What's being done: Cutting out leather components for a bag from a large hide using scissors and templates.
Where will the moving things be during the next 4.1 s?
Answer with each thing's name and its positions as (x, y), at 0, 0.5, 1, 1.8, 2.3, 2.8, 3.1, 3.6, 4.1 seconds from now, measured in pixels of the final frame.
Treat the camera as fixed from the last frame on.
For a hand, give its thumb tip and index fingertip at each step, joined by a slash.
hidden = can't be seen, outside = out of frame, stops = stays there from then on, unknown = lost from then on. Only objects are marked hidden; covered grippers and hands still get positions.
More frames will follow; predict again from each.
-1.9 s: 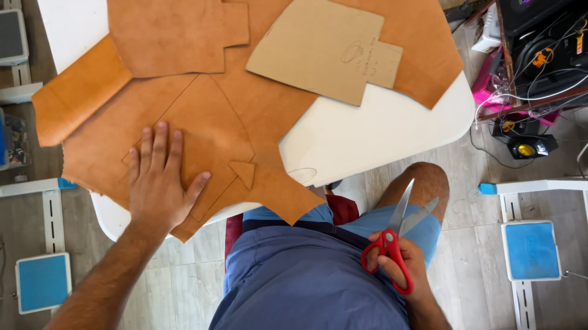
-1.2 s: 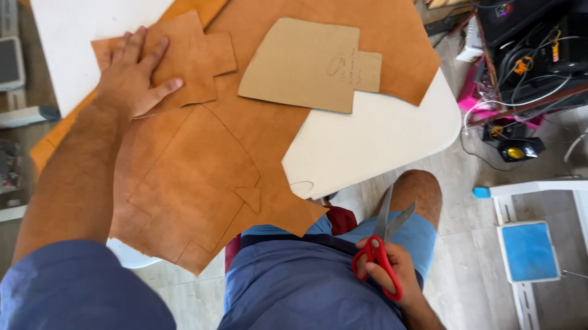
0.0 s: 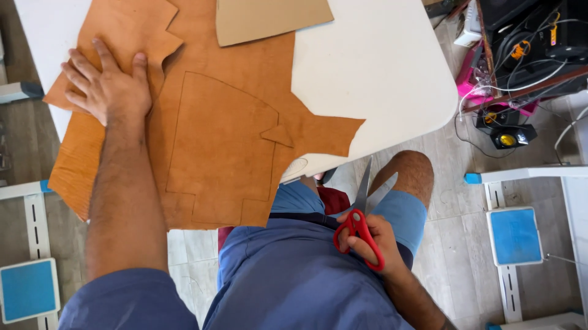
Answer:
red-handled scissors: (358, 214) (371, 227) (366, 220) (368, 234) (375, 221) (348, 216) (331, 201) stops
large tan leather hide: (219, 104) (219, 94) (251, 83) (256, 80) (256, 80) (256, 80) (250, 85) (254, 87) (254, 89)
cut leather panel with tab: (118, 55) (116, 58) (176, 66) stops
cardboard template: (271, 16) (237, 9) outside outside outside hidden hidden hidden hidden
small triangular leather scrap: (278, 136) (280, 105) (320, 85) (354, 38) (348, 42) hidden hidden hidden hidden
left hand: (138, 52)/(92, 39) (127, 50)/(83, 45) (207, 103)/(168, 62) (340, 37)/(345, 38) (302, 203)/(303, 160) (314, 172)/(318, 168) (321, 170)/(319, 170) (316, 168)/(319, 167) (321, 166)/(325, 162)
right hand: (347, 238)/(339, 226) (360, 249)/(351, 238) (354, 241)/(348, 227) (353, 251)/(358, 252) (355, 241)/(359, 238) (338, 243)/(340, 241) (321, 227)/(324, 227) (323, 219)/(325, 221) (324, 222)/(325, 221)

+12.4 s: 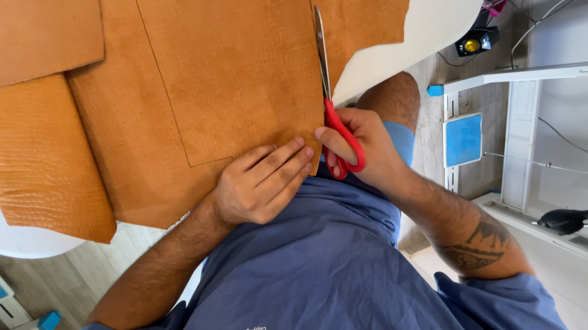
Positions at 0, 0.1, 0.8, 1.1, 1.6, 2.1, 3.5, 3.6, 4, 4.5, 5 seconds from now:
red-handled scissors: (329, 105) (327, 108) (327, 111) (326, 103) (327, 95) (326, 108) (325, 66) (323, 62) (319, 66) (331, 64) (353, 45)
large tan leather hide: (202, 60) (197, 48) outside outside outside outside outside outside outside outside (187, 2)
left hand: (310, 170)/(323, 161) (311, 170)/(322, 155) (286, 102)/outside (283, 98)/outside (286, 99)/outside (286, 99)/outside (281, 104)/outside (278, 103)/outside (285, 100)/outside (295, 114)/outside (273, 173)/(321, 86)
right hand: (318, 134)/(321, 149) (317, 138)/(321, 153) (313, 142)/(336, 150) (313, 138)/(330, 144) (315, 125)/(330, 136) (316, 136)/(332, 146) (312, 102)/(330, 110) (310, 97)/(329, 104) (313, 98)/(333, 108) (332, 99)/(331, 100) (370, 74)/(368, 75)

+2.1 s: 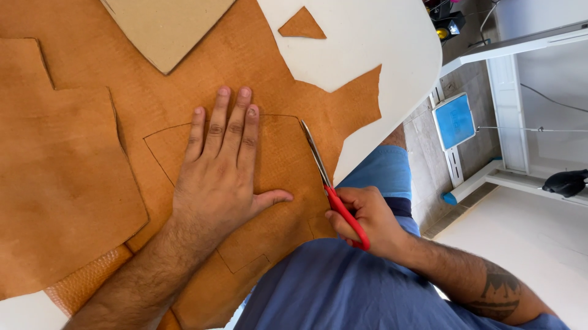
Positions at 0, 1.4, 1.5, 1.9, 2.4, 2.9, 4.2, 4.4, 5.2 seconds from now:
red-handled scissors: (329, 188) (322, 163) (319, 160) (316, 161) (326, 156) (340, 134) (341, 124) (341, 126) (331, 121)
large tan leather hide: (188, 145) (188, 145) (188, 145) (188, 145) (180, 123) (191, 141) (185, 149) stops
left hand: (296, 199)/(254, 104) (292, 200)/(251, 104) (290, 201)/(250, 104) (296, 201)/(251, 101) (307, 214)/(278, 134) (299, 256)/(324, 186) (296, 254)/(318, 184) stops
right hand: (327, 214)/(343, 223) (319, 196)/(335, 200) (316, 192)/(333, 195) (317, 189)/(337, 195) (334, 188)/(333, 184) (361, 160)/(359, 156) (372, 142)/(369, 142) (367, 148)/(371, 138) (360, 141)/(360, 133)

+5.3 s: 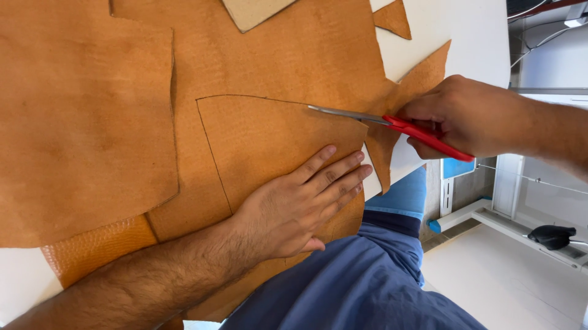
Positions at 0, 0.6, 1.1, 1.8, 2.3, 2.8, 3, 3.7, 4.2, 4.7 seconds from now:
red-handled scissors: (388, 121) (368, 115) (366, 115) (360, 109) (349, 112) (349, 113) (349, 113) (348, 111) (335, 107) (342, 108)
right hand: (415, 149)/(417, 140) (396, 144)/(407, 131) (395, 148)/(396, 132) (388, 132)/(403, 124) (374, 137)/(387, 124) (384, 131)/(387, 123) (383, 132)/(384, 123) (381, 142)/(382, 135) (370, 139)/(378, 120) (368, 139)/(385, 124)

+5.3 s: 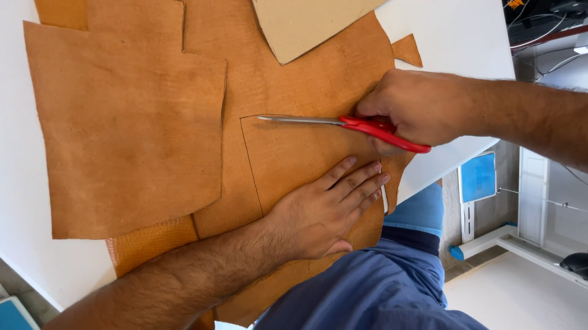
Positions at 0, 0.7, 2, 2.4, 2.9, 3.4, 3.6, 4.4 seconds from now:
red-handled scissors: (344, 122) (329, 118) (306, 112) (308, 108) (296, 103) (291, 103) (321, 109) (470, 215)
large tan leather hide: (280, 131) (280, 131) (280, 131) (280, 131) (280, 131) (280, 131) (280, 131) (268, 126)
left hand: (351, 253)/(380, 188) (350, 251)/(377, 189) (349, 246)/(381, 188) (349, 246)/(380, 188) (351, 247)/(380, 188) (352, 246)/(381, 187) (352, 247)/(384, 187) (375, 230)/(406, 170)
right hand: (367, 146)/(387, 129) (353, 138)/(372, 125) (336, 137)/(348, 115) (340, 126)/(350, 117) (324, 121)/(339, 99) (323, 114)/(332, 99) (356, 107)/(354, 107) (465, 246)/(456, 215)

